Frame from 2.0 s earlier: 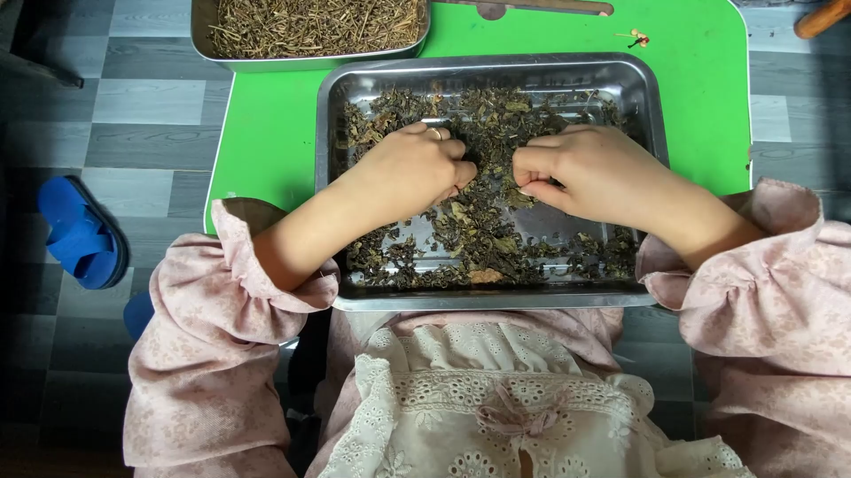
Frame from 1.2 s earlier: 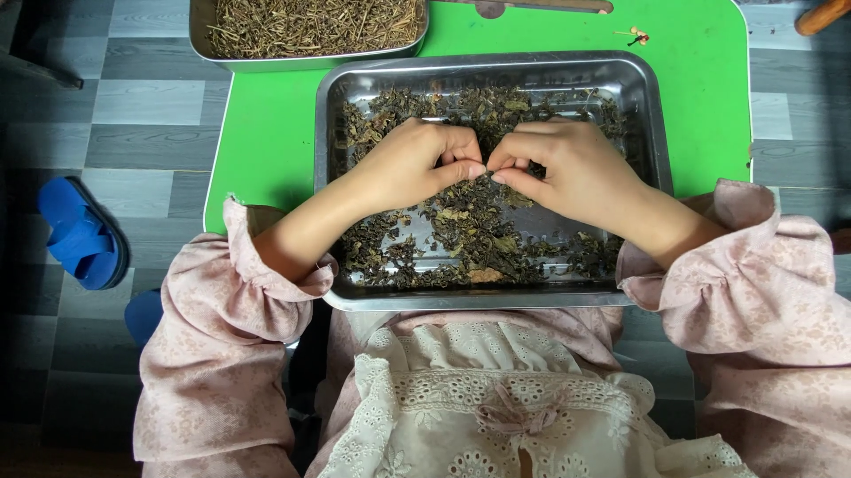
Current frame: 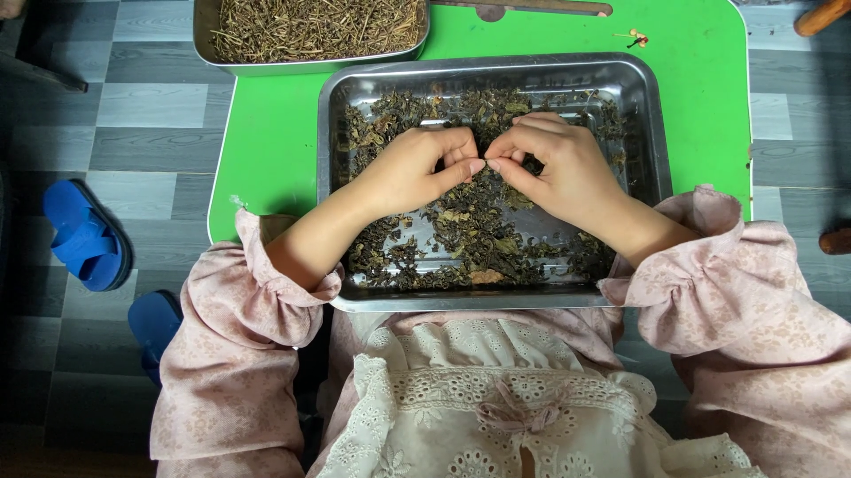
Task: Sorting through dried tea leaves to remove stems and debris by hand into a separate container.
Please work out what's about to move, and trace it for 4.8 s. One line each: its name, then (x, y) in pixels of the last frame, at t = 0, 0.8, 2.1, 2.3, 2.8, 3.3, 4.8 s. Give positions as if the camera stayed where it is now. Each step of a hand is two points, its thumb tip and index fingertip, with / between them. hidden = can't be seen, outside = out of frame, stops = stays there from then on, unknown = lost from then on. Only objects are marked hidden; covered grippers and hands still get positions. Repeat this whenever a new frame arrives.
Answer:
left hand: (476, 165)/(474, 174) (481, 160)/(480, 169) (478, 170)/(479, 178) (481, 173)/(481, 181) (476, 166)/(478, 176) (341, 23)/outside (466, 175)/(469, 169)
right hand: (494, 157)/(490, 159) (496, 155)/(494, 157) (487, 168)/(489, 166) (488, 168)/(491, 165) (485, 185)/(487, 161) (482, 178)/(481, 165) (509, 149)/(507, 149)

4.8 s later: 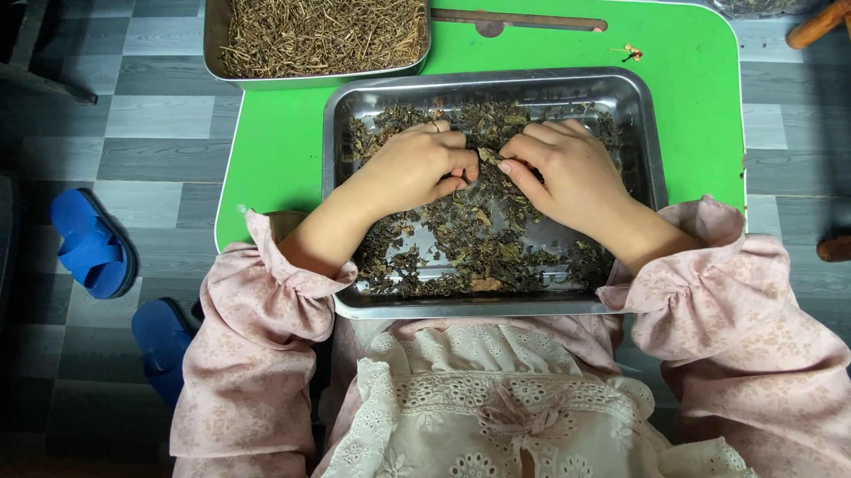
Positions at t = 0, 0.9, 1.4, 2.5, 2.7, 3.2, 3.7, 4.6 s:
pale dried tea leaf: (488, 157) (480, 183) (472, 174) hidden hidden hidden hidden hidden
left hand: (466, 185)/(469, 179) (473, 171)/(470, 167) (467, 183)/(469, 165) (479, 186)/(480, 177) (484, 179)/(482, 174) (477, 175)/(471, 182) (482, 170)/(480, 169) (404, 76)/(416, 78)
right hand: (508, 160)/(506, 160) (505, 167)/(496, 157) (507, 187)/(500, 182) (501, 179)/(502, 179) (497, 175)/(501, 177) (498, 172)/(501, 175) (499, 173)/(502, 176) (503, 200)/(460, 191)

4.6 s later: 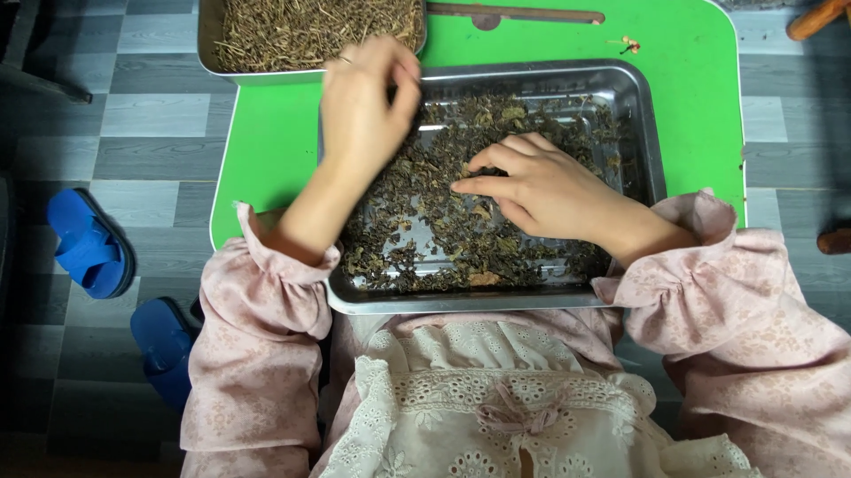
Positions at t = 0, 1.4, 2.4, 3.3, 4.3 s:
left hand: (400, 73)/(412, 75) (468, 197)/(459, 191) (458, 168)/(456, 160) (456, 207)/(452, 202) (449, 130)/(458, 128)
right hand: (500, 197)/(457, 188) (499, 178)/(494, 176) (484, 218)/(473, 204) (492, 190)/(484, 183) (487, 185)/(487, 181)

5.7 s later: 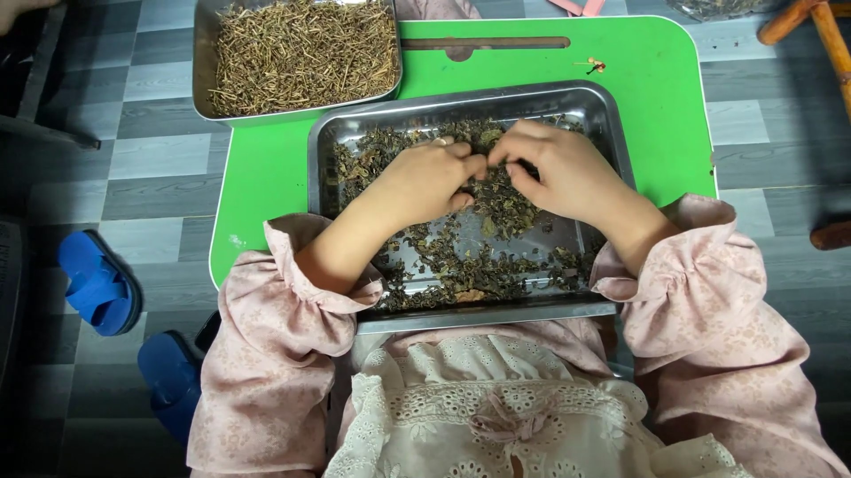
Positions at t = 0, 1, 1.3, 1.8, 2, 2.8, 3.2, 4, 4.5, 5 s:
left hand: (468, 200)/(475, 179) (437, 164)/(446, 156) (463, 156)/(477, 144) (437, 143)/(423, 140) (459, 149)/(443, 146) (427, 192)/(425, 198) (440, 184)/(439, 183) (447, 154)/(449, 134) (459, 183)/(463, 154) (446, 157)/(452, 151)
right hand: (511, 170)/(495, 167) (501, 178)/(490, 129) (509, 159)/(496, 156) (521, 158)/(499, 157) (521, 159)/(500, 156) (511, 165)/(498, 161) (508, 166)/(497, 159) (506, 164)/(495, 159) (517, 172)/(507, 172) (534, 169)/(508, 164)

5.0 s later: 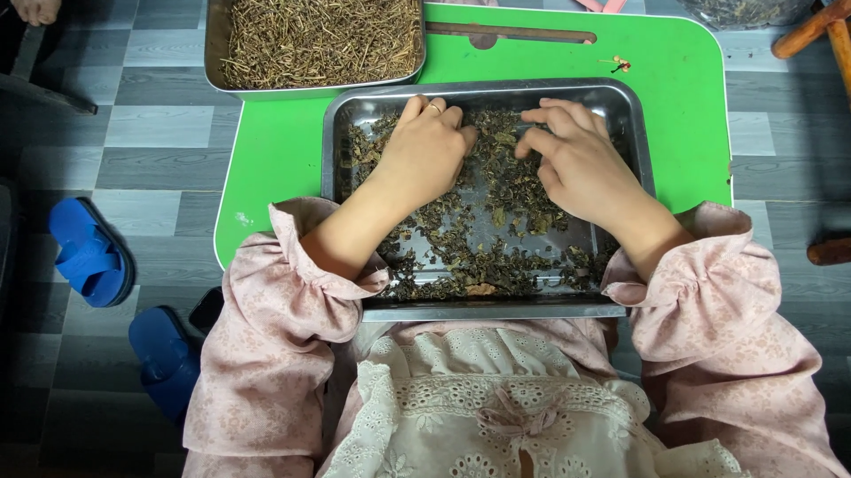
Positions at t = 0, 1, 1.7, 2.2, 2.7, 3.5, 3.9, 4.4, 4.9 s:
left hand: (461, 147)/(467, 142) (463, 148)/(482, 136) (455, 144)/(465, 130) (476, 171)/(494, 161) (480, 174)/(489, 183) (486, 196)/(491, 189) (474, 182)/(483, 170) (493, 193)/(492, 192) (495, 182)/(487, 182)
right hand: (550, 165)/(524, 159) (552, 160)/(517, 142) (542, 163)/(517, 143) (548, 160)/(521, 151) (544, 158)/(511, 152) (524, 194)/(519, 191) (523, 172)/(522, 175) (524, 170)/(520, 169) (520, 177)/(518, 179)

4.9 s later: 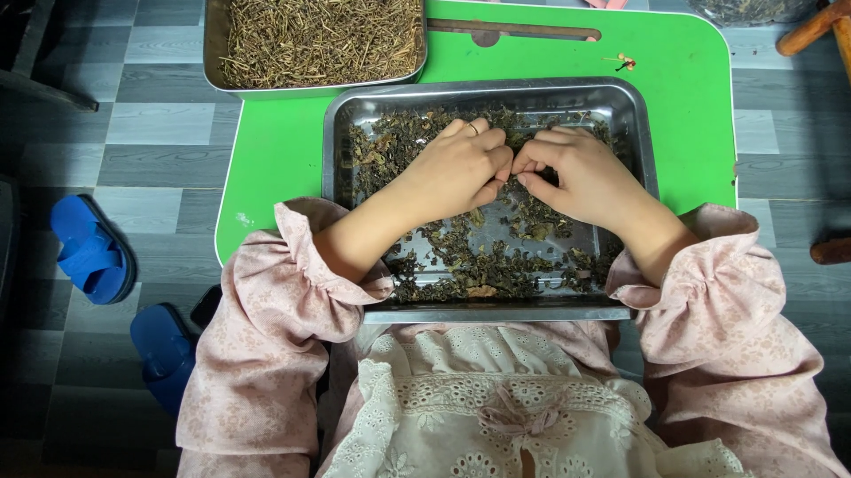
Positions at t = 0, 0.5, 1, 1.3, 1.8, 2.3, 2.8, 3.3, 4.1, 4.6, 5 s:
small dark tea sprig: hidden hidden hidden hidden hidden hidden hidden hidden (493, 163) (509, 171) (510, 166)
left hand: (498, 179)/(489, 179) (504, 178)/(496, 175) (501, 168)/(498, 166) (504, 170)/(496, 167) (502, 174)/(497, 166) (501, 175)/(497, 166) (365, 25)/outside (470, 154)/(464, 151) (488, 163)/(479, 162) (504, 165)/(498, 169) (503, 164)/(499, 166)

